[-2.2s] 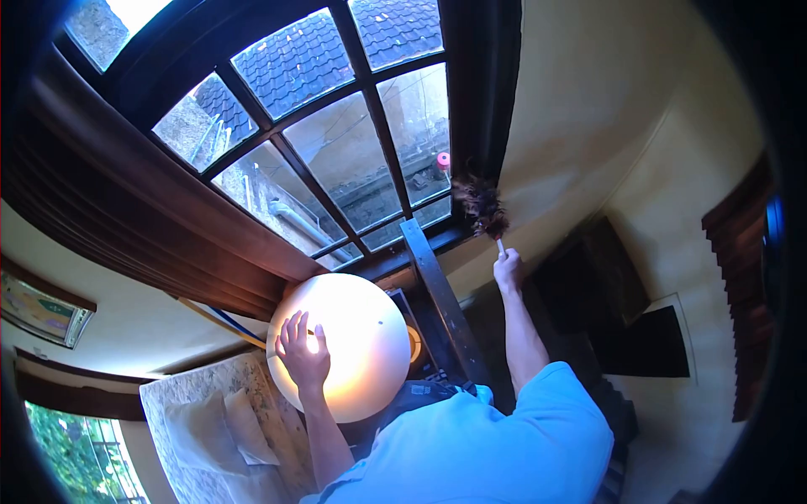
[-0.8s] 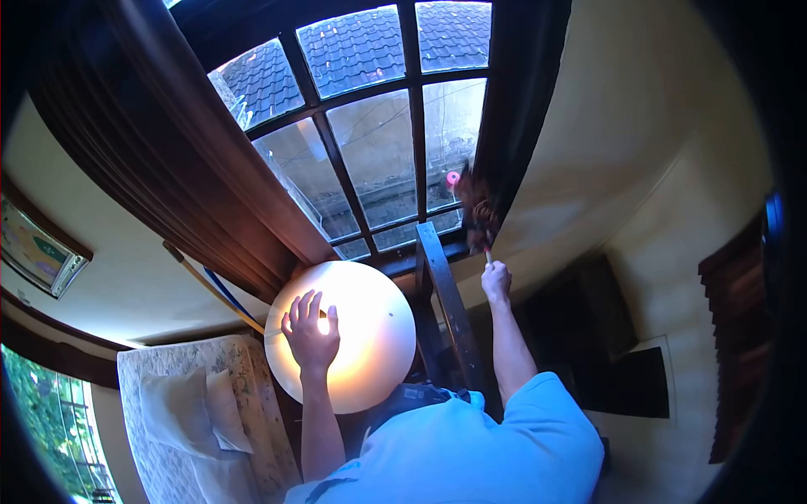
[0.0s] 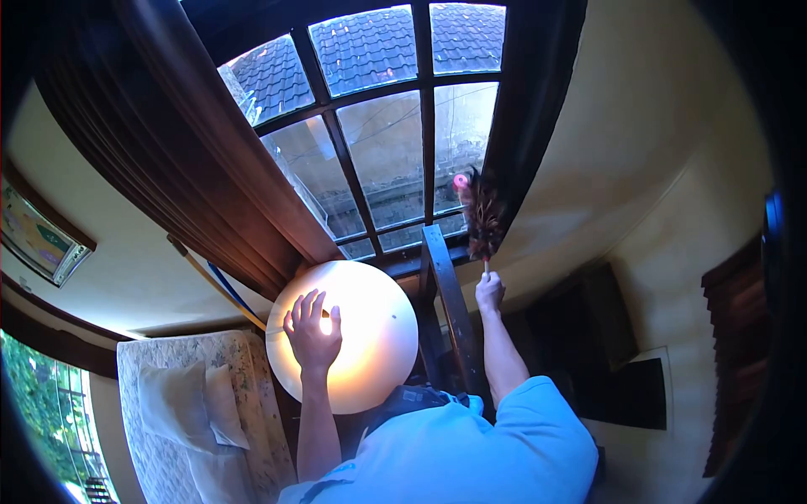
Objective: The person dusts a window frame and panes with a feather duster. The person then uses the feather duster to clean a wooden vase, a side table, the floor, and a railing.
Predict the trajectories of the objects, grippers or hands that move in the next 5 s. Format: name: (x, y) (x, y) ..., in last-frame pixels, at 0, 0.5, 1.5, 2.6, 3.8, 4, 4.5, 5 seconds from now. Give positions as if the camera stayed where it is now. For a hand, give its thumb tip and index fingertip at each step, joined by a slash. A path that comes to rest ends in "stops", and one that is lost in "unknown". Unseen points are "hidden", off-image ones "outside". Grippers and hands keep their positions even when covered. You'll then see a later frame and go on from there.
brown feather duster: (483, 219) (475, 240) (461, 239) (468, 235) (487, 211) (510, 209) (504, 207) (470, 248)
right hand: (485, 271)/(486, 276) (477, 278)/(477, 284) (489, 274)/(489, 280) (497, 271)/(495, 276) (508, 259)/(504, 269) (506, 259)/(501, 265) (498, 263)/(493, 268) (486, 277)/(486, 278)

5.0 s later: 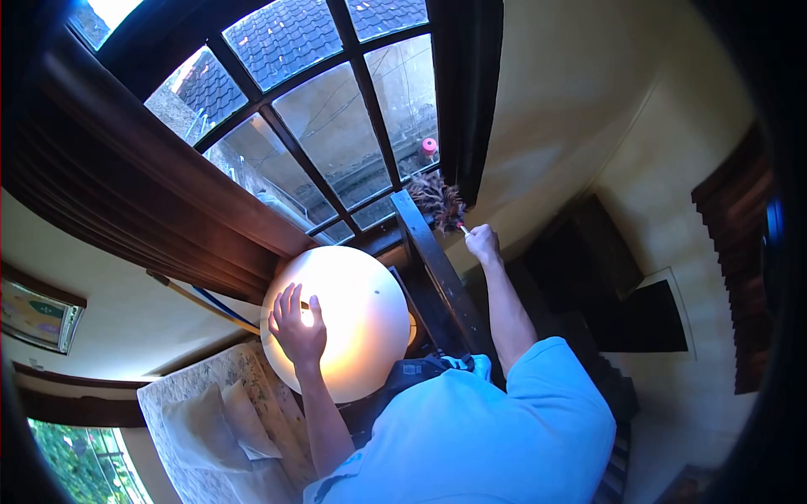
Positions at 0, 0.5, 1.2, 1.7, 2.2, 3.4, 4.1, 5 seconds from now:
brown feather duster: (441, 205) (414, 184) (385, 212) (382, 211) (386, 207) (375, 197) (381, 180) (354, 206)
right hand: (464, 231)/(466, 232) (454, 228)/(454, 229) (403, 252)/(400, 258) (398, 244)/(393, 252) (395, 242)/(393, 242) (409, 245)/(413, 243) (408, 244)/(412, 241) (410, 205)/(405, 200)

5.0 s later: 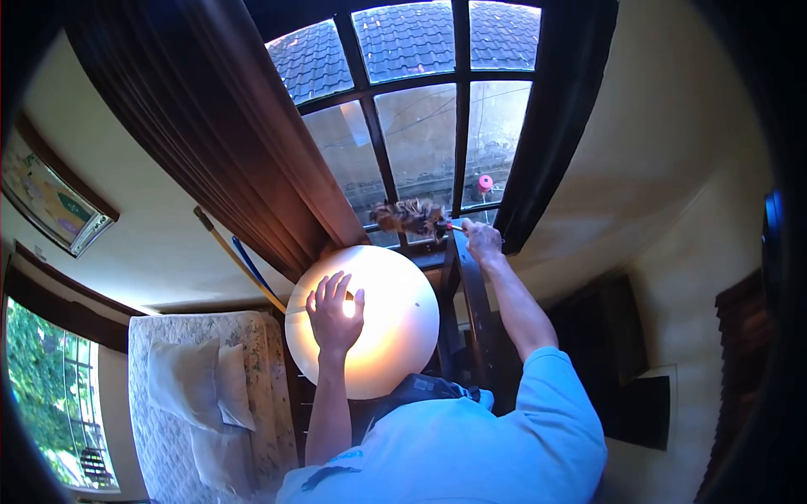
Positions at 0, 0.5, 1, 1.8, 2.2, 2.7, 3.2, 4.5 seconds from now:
brown feather duster: (417, 218) (391, 201) (367, 187) (352, 187) (363, 196) (373, 209) (366, 226) (368, 240)
right hand: (469, 234)/(466, 228) (451, 215)/(449, 214) (413, 179)/(405, 176) (367, 173)/(370, 173) (400, 184)/(401, 185) (403, 196)/(402, 196) (381, 219)/(383, 221) (381, 243)/(382, 241)

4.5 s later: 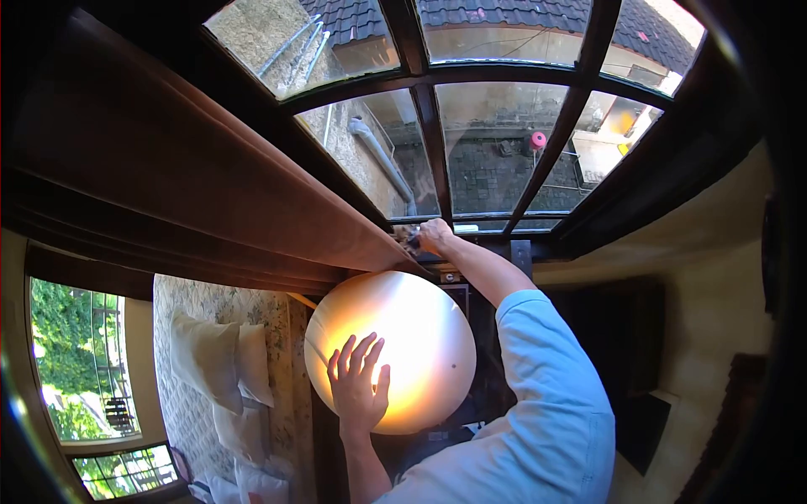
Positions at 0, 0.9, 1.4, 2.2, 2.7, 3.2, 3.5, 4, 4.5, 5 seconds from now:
brown feather duster: (409, 238) (451, 238) (482, 240) (494, 238) (466, 254) (481, 247) (485, 241) (494, 241) (510, 234) (537, 242)
right hand: (424, 244)/(425, 241) (477, 226)/(479, 229) (494, 226)/(497, 228) (504, 230)/(507, 228) (487, 231)/(488, 230) (489, 228)/(492, 229) (489, 227)/(493, 229) (499, 228)/(502, 231) (516, 224)/(520, 225) (554, 239)/(556, 243)

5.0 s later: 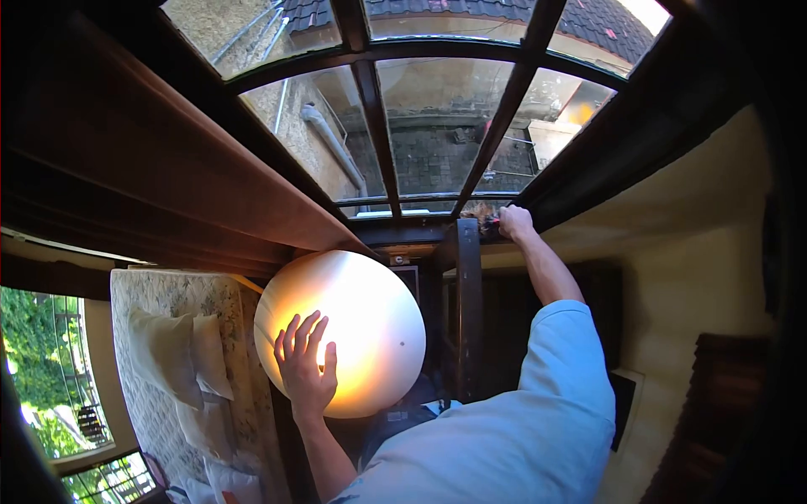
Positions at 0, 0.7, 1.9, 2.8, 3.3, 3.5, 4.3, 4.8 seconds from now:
brown feather duster: (485, 220) (537, 222) (508, 271) (421, 426) (383, 443) (380, 446) (395, 378) (370, 390)
right hand: (503, 218)/(505, 222) (565, 229)/(570, 229) (514, 336)/(516, 332) (407, 475)/(408, 473) (394, 481)/(396, 480) (383, 484)/(387, 484) (387, 411)/(387, 407) (378, 402)/(382, 394)

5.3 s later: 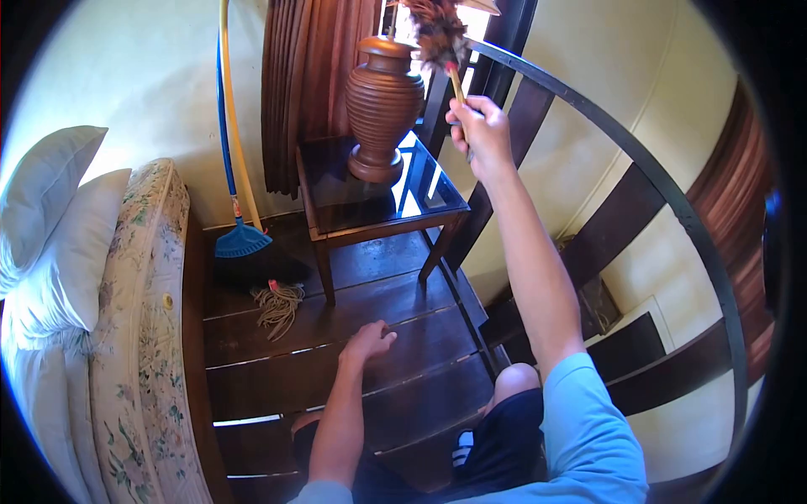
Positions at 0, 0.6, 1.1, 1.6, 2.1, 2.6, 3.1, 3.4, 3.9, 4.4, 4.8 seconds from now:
brown feather duster: (440, 38) (400, 76) (408, 50) (443, 49) (471, 84) (378, 51) (365, 79) (435, 110) (449, 89) (456, 95) (404, 101)
left hand: (394, 336)/(384, 331) (374, 337)/(364, 333) (369, 337)/(359, 333) (372, 336)/(363, 333) (364, 336)/(354, 331) (363, 336)/(354, 331) (353, 339)/(343, 333) (354, 340)/(345, 334) (361, 338)/(350, 332) (356, 337)/(346, 331) (347, 340)/(337, 334)
right hand: (453, 101)/(456, 103) (459, 178)/(464, 172) (485, 120)/(488, 112) (516, 97)/(513, 90) (552, 146)/(550, 133) (484, 105)/(480, 88) (448, 126)/(443, 115) (515, 212)/(516, 192) (500, 138)/(498, 127) (522, 171)/(521, 155) (481, 185)/(477, 165)

